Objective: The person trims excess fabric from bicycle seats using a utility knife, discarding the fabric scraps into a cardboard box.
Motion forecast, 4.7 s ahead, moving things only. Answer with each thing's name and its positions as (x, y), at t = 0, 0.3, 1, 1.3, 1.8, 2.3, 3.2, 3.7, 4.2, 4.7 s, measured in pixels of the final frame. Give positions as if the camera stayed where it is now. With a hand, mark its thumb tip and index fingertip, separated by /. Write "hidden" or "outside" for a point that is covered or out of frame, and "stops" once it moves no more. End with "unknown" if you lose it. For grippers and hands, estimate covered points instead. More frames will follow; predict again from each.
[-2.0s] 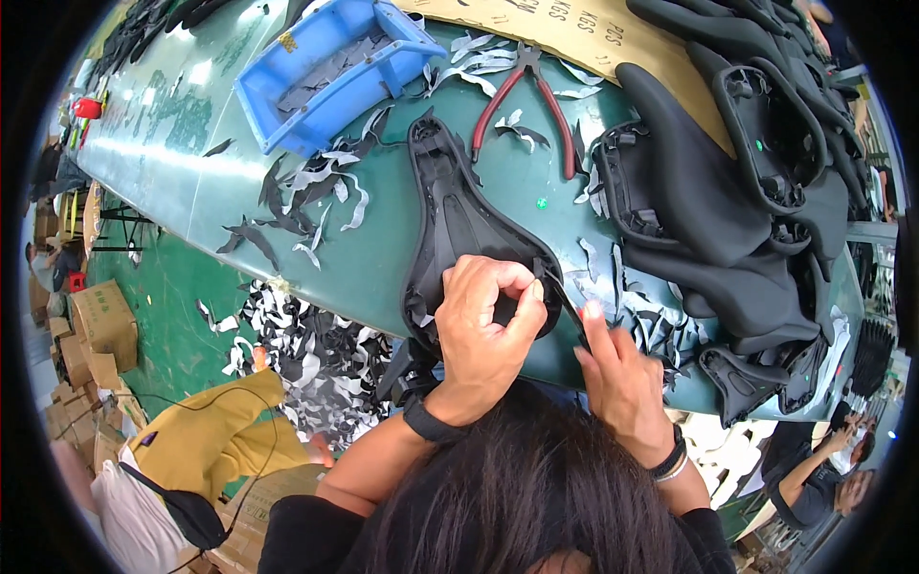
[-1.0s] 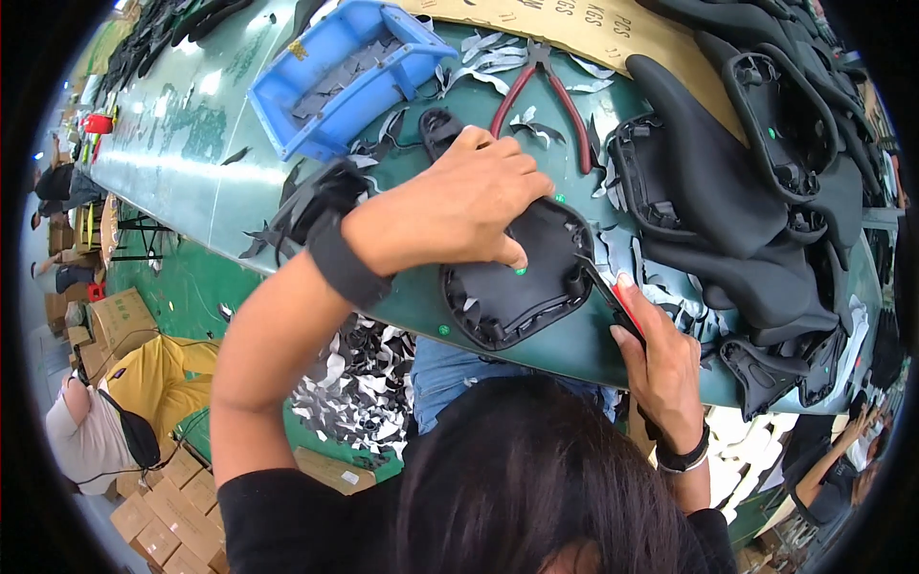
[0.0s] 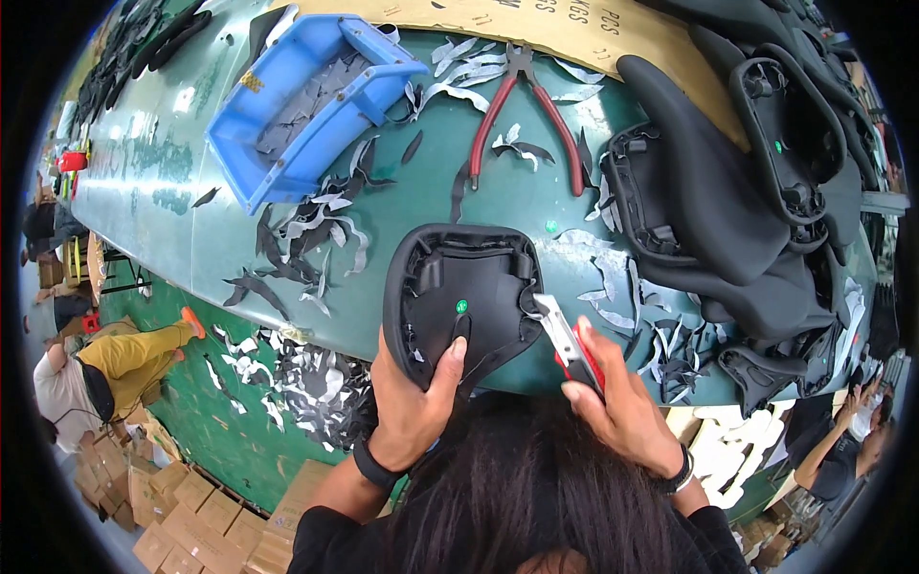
red utility knife: (572, 352) (610, 273) (610, 222) (599, 236) (618, 300) (733, 297) (596, 307) (611, 281) (670, 311) (631, 321)
black bicycle seat: (462, 304) (478, 313) (494, 304) (519, 321) (507, 293) outside outside hidden hidden hidden
black bicycle seat: hidden hidden hidden hidden hidden outside outside outside (531, 305) (521, 276)
left hand: (460, 345)/(430, 310) (472, 358)/(436, 326) (550, 398)/(538, 426) (530, 249)/(516, 250) (414, 207)/(424, 209) outside outside outside (570, 274)/(598, 236) (504, 354)/(521, 304)
right hand: (570, 388)/(586, 317) (576, 323)/(621, 236) (570, 277)/(577, 221) (587, 284)/(603, 202) (592, 333)/(615, 269) (680, 300)/(727, 271) (571, 334)/(585, 306) (586, 315)/(603, 279) (651, 334)/(669, 298) (614, 360)/(643, 310)

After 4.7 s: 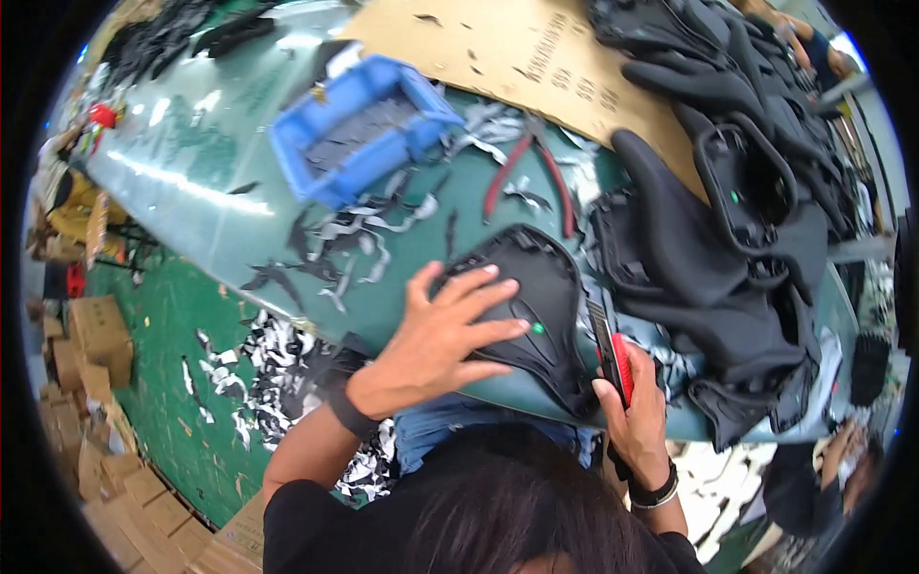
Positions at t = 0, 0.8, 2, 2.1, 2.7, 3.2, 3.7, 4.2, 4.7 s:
red utility knife: (612, 352) (596, 398) (557, 388) (558, 388) (573, 356) (579, 358) (572, 419) (597, 382) (554, 375)
black bicycle seat: (520, 309) (530, 309) (517, 302) (518, 298) (463, 320) (465, 324) (488, 333) (475, 314) (471, 342)
left hand: (499, 370)/(520, 326) (506, 366)/(507, 303) (497, 345)/(453, 310) (488, 324)/(451, 277) (537, 342)/(519, 341) (526, 354)/(518, 359) (497, 343)/(490, 333) (458, 334)/(443, 295) (460, 371)/(435, 342)
right hand: (595, 385)/(622, 342) (600, 442)/(601, 391) (555, 421)/(559, 378) (566, 412)/(574, 370) (558, 386)/(571, 347) (589, 382)/(562, 344) (562, 440)/(589, 394) (587, 407)/(605, 358) (551, 409)/(570, 348)

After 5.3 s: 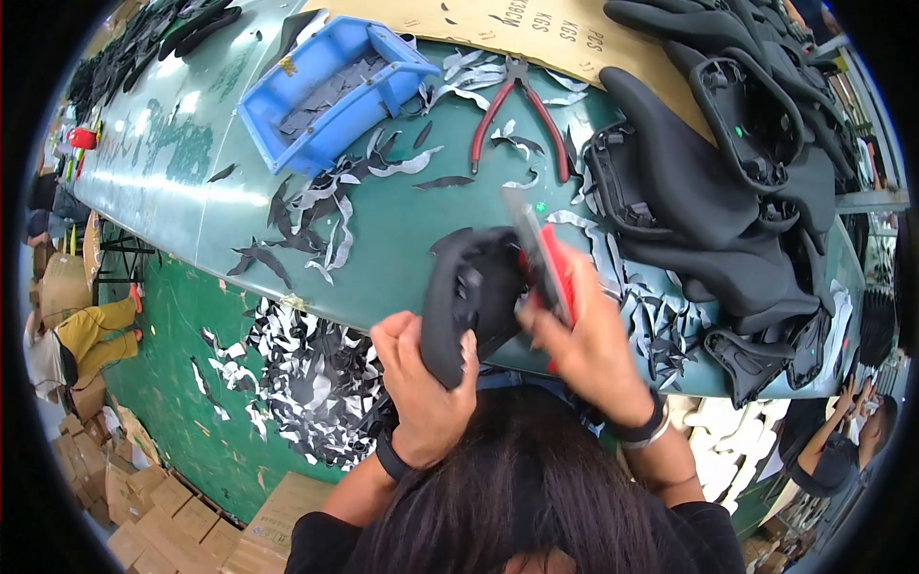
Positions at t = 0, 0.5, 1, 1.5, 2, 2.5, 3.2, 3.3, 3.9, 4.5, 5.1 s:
red utility knife: (546, 270) (588, 194) (573, 289) (726, 283) (649, 279) (642, 293) (604, 332) (611, 358) (605, 340) (612, 306) (589, 309)
black bicycle seat: (474, 298) (498, 264) (498, 264) outside hidden hidden hidden hidden hidden hidden hidden
black bicycle seat: hidden hidden outside outside outside (540, 233) (514, 247) (511, 248) (512, 259) (523, 247) (457, 279)
left hand: (467, 336)/(424, 312) (535, 288)/(517, 270) (432, 188)/(445, 209) outside outside (465, 288)/(514, 268) (497, 327)/(510, 275) (495, 328)/(508, 269) (498, 326)/(494, 246) (476, 261)/(457, 209) (527, 302)/(508, 312)
right hand: (529, 313)/(549, 238) (555, 248)/(565, 191) (576, 318)/(581, 256) (675, 276)/(730, 243) (609, 297)/(640, 263) (631, 317)/(643, 278) (602, 370)/(605, 313) (615, 396)/(613, 338) (625, 368)/(578, 329) (590, 345)/(600, 299) (585, 336)/(593, 286)

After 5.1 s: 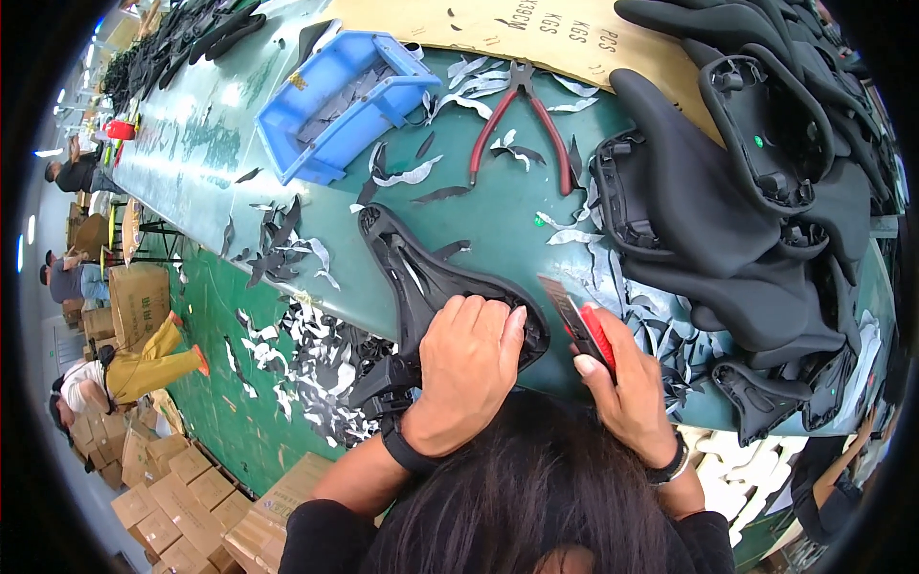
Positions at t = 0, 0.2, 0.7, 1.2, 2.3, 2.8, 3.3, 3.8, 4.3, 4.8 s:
red utility knife: (586, 330) (572, 332) (574, 384) (608, 336) (522, 246) (675, 303) (714, 308) (601, 344) (571, 287) (600, 362)
black bicycle seat: (448, 291) (444, 294) (440, 299) (468, 266) (453, 297) (501, 142) outside hidden hidden hidden
black bicycle seat: (696, 187) (696, 187) (696, 187) (696, 187) (696, 187) (696, 187) (700, 198) (494, 263) (502, 272) (506, 275)
left hand: (522, 318)/(501, 326) (516, 329)/(505, 329) (465, 324)/(471, 341) (437, 295)/(430, 234) (457, 342)/(423, 308) (453, 112)/(479, 99) (634, 173)/(677, 115) (541, 338)/(555, 348) (492, 344)/(479, 280) (483, 348)/(481, 289)
right hand: (579, 357)/(592, 306) (584, 364)/(574, 312) (568, 414)/(589, 365) (593, 371)/(611, 313) (518, 292)/(538, 206) (617, 329)/(656, 289) (678, 318)/(714, 293) (582, 370)/(610, 321) (581, 346)/(578, 282) (601, 404)/(596, 348)

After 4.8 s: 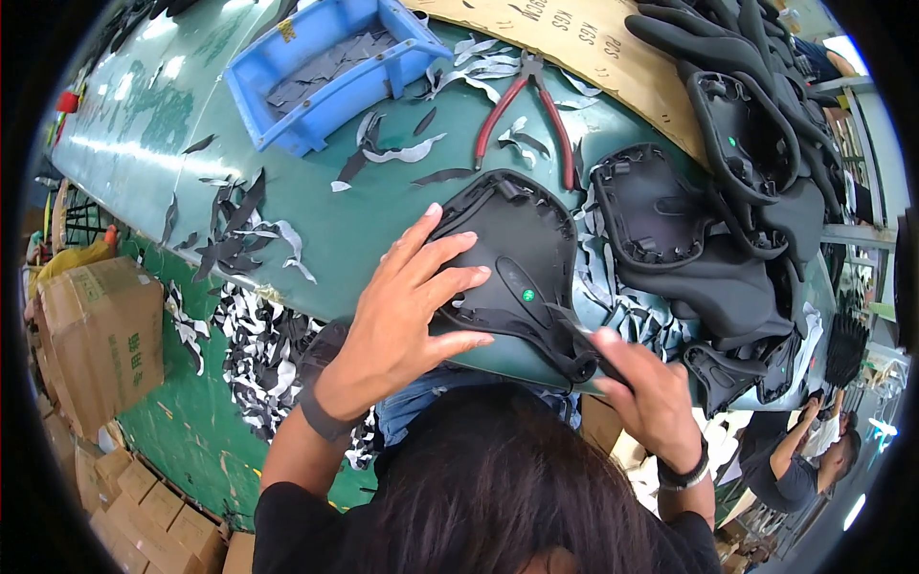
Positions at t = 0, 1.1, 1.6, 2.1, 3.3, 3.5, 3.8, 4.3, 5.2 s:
red utility knife: (596, 349) (606, 304) (582, 309) (588, 323) (584, 331) (605, 325) (568, 320) (545, 346) (498, 404)
black bicycle seat: (510, 265) (495, 314) (465, 275) (461, 277) (518, 308) (487, 294) (448, 282) (458, 301) (450, 267)
left hand: (478, 341)/(479, 280) (495, 288)/(528, 258) (528, 304)/(514, 309) (521, 312)/(513, 318) (494, 255)/(497, 199) (452, 285)/(452, 225) (431, 317)/(396, 288) (462, 345)/(407, 317) (446, 314)/(400, 281)
right hand: (596, 388)/(595, 336) (596, 321)/(606, 282) (575, 341)/(585, 291) (600, 353)/(568, 311) (585, 370)/(591, 321) (592, 358)/(606, 302) (564, 350)/(577, 295) (538, 384)/(559, 316) (510, 431)/(515, 352)

